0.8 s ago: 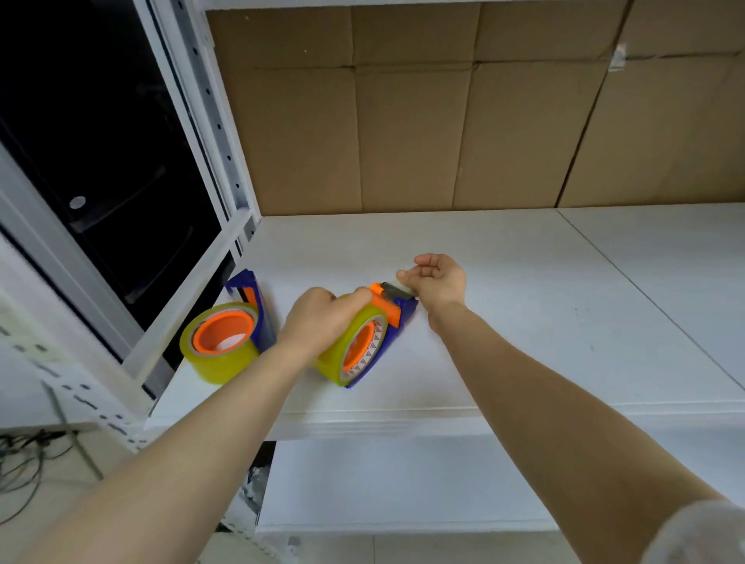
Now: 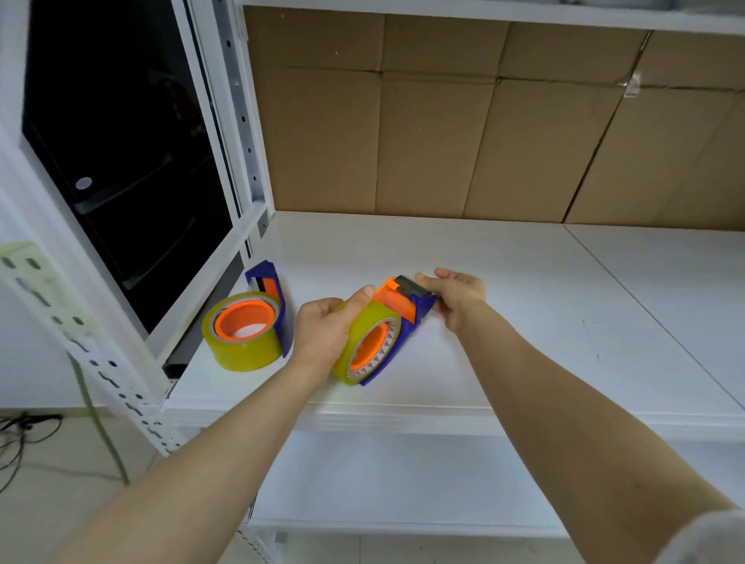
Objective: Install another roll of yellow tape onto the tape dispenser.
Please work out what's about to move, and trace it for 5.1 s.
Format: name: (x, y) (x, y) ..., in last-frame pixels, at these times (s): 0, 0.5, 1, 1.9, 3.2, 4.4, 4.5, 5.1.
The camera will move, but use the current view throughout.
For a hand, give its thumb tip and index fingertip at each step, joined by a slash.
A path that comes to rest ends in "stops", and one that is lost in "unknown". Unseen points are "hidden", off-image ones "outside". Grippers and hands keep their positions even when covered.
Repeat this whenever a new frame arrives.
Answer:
blue tape dispenser with yellow tape: (377, 334) (373, 334) (374, 333) (338, 237) (295, 255) outside outside outside
blue tape dispenser with yellow tape: (249, 323) (249, 323) (249, 323) (249, 323) (244, 320) outside outside outside
left hand: (368, 283)/(362, 311) (353, 292)/(353, 319) (356, 288)/(358, 314) (273, 216)/(297, 241) (252, 304)/(247, 299) (733, 315)/(727, 311) outside outside
right hand: (416, 277)/(431, 276) (394, 301)/(380, 295) (401, 268)/(404, 277) (352, 245)/(355, 251) (302, 249)/(320, 263) outside outside outside

